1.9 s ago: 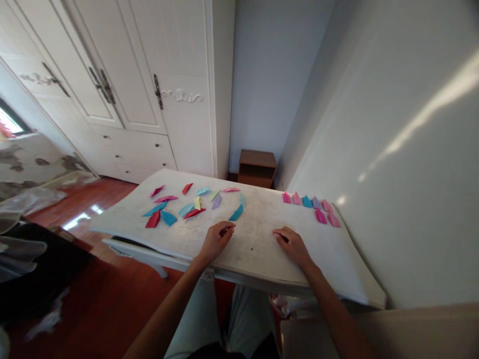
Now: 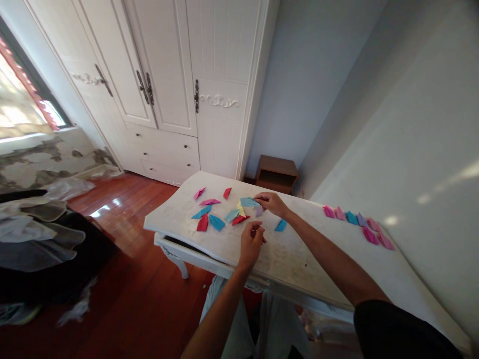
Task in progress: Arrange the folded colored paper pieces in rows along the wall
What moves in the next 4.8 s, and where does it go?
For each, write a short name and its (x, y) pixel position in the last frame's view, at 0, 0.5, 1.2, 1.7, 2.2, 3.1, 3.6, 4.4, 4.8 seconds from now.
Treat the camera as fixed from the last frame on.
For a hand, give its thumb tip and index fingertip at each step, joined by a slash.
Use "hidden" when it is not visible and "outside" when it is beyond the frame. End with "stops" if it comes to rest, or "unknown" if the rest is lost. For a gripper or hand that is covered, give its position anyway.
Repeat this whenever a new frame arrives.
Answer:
light blue folded paper: (249, 203) (267, 221) (272, 218) (335, 222) (352, 232) (359, 226) (359, 227) (360, 232) (360, 232)
left hand: (262, 228)/(262, 224) (263, 223)/(260, 222) (266, 224)/(266, 230) (274, 238)/(272, 237) (277, 239)/(273, 238) (277, 238)/(273, 237) (276, 238)/(272, 237) (264, 236)/(264, 234) (199, 211)/(201, 208)
right hand: (254, 200)/(252, 201) (272, 216)/(265, 214) (276, 218)/(273, 221) (342, 221)/(334, 222) (366, 233)/(361, 233) (351, 234)/(351, 233) (352, 235)/(353, 232) (332, 245)/(333, 254) (329, 247)/(330, 253)

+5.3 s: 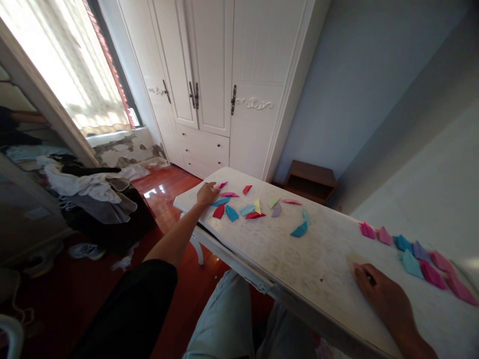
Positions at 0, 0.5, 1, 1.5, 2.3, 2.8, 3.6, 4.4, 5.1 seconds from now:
magenta folded paper: (222, 185) (218, 183) (220, 193) stops
wide red folded paper: (219, 211) (219, 211) (219, 211) (220, 210) (253, 224) (405, 264) (385, 252) (385, 247) (388, 244)
left hand: (219, 190)/(217, 184) (211, 185)/(213, 186) (213, 196)/(214, 197) (225, 214)/(217, 211) (259, 233)/(249, 221) (420, 266)/(396, 258) (391, 251)/(381, 239) (398, 254)/(385, 250) (395, 259)/(394, 260)
right hand: (355, 268)/(357, 277) (355, 269)/(357, 277) (356, 268)/(358, 278) (357, 269)/(357, 276) (357, 269)/(358, 279) (361, 272)/(353, 273) (360, 273)/(360, 282) (358, 272)/(359, 281) (360, 274)/(366, 286)

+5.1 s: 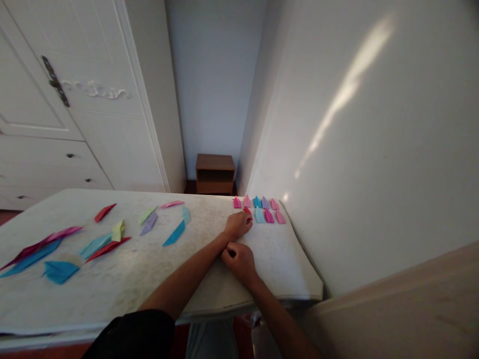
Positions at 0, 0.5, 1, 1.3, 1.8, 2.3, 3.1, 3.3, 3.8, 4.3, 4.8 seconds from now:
light blue folded paper: (96, 244) (96, 244) (96, 244) (96, 244) (96, 244) (90, 246) (195, 221) (227, 219) (234, 215) stops
left hand: (250, 221)/(251, 221) (234, 213)/(237, 213) (197, 264)/(201, 265) (183, 271)/(188, 271) (167, 270)/(170, 273) (168, 270)/(173, 273) (164, 266)/(170, 269) (164, 263)/(170, 265) (165, 258)/(170, 258) stops
right hand: (226, 251)/(229, 260) (230, 241)/(233, 253) (223, 248)/(227, 259) (191, 240)/(195, 252) (101, 247)/(97, 234) (105, 244)/(103, 243) (199, 216)/(200, 212) (230, 211)/(226, 210) (228, 225)/(231, 216) (232, 225)/(233, 219) (231, 226)/(229, 223)

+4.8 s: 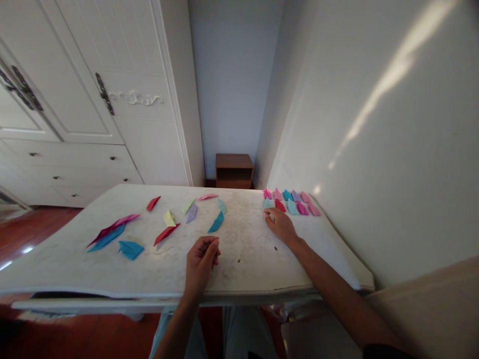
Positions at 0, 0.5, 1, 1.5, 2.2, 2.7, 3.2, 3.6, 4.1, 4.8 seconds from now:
wide blue folded paper: (131, 249) (131, 249) (133, 253) (137, 249) (218, 236) (249, 203) (256, 198) (256, 197) (258, 198) (261, 199)
left hand: (218, 241)/(218, 242) (215, 243)/(216, 244) (136, 251)/(134, 245) (136, 255)/(124, 237) (217, 232)/(219, 232) (249, 196)/(248, 197) (255, 192)/(253, 193) (258, 198)/(256, 193) (259, 201)/(260, 199) (261, 201)/(261, 200)
right hand: (267, 216)/(263, 213) (256, 226)/(255, 230) (255, 228)/(259, 233) (252, 231)/(255, 234) (251, 233)/(249, 234) (250, 232)/(247, 232) (250, 230)/(247, 230) (250, 230)/(248, 231) (260, 216)/(255, 209) (266, 212)/(265, 209)

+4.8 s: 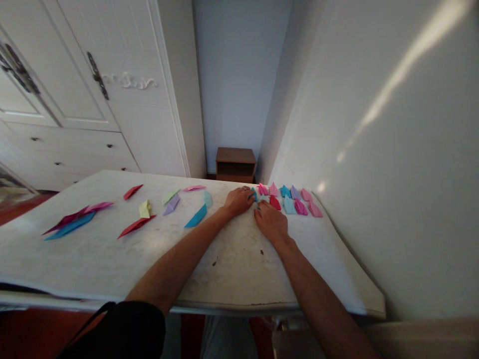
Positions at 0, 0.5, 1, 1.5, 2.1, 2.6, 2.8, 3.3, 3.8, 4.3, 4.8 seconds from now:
long blue folded paper: (197, 216) (197, 216) (197, 216) (197, 216) (197, 216) (191, 225) (183, 225) (178, 223) (284, 231) (315, 231) (313, 230)
left hand: (253, 196)/(254, 195) (255, 197)/(255, 195) (250, 195)/(252, 190) (230, 234)/(238, 230) (204, 239)/(211, 236) (200, 245)/(199, 261) (199, 246)/(197, 261) (197, 244)/(192, 257) (198, 245)/(193, 255) stops
right hand: (257, 209)/(257, 206) (260, 209)/(260, 209) (262, 206)/(258, 204) (256, 212)/(253, 211) (246, 219)/(244, 214) (202, 225)/(188, 219) (195, 224)/(182, 220) (190, 223)/(194, 218) (298, 227)/(290, 226) (313, 236)/(313, 226) (304, 234)/(311, 231)

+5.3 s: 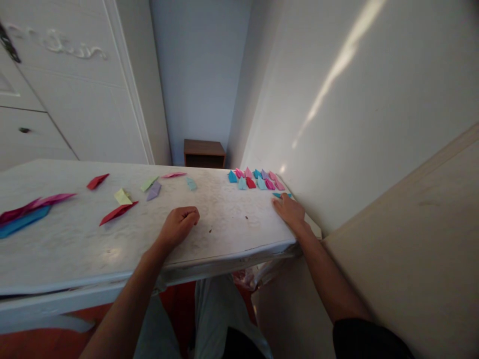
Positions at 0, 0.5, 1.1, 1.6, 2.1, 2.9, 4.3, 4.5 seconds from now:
long red folded paper: (117, 212) (117, 212) (117, 212) (117, 212) (117, 212) (118, 214) (267, 189) (265, 196)
left hand: (196, 217)/(193, 225) (195, 217)/(194, 225) (195, 218)/(193, 225) (193, 217)/(193, 225) (188, 217)/(192, 223) (103, 226)/(106, 221) (260, 183)/(256, 193) (260, 189)/(256, 197)
right hand: (274, 199)/(281, 199) (277, 202)/(280, 192) (277, 201)/(279, 195) (240, 207)/(235, 205) (219, 203)/(216, 204) (218, 203)/(215, 204) unknown

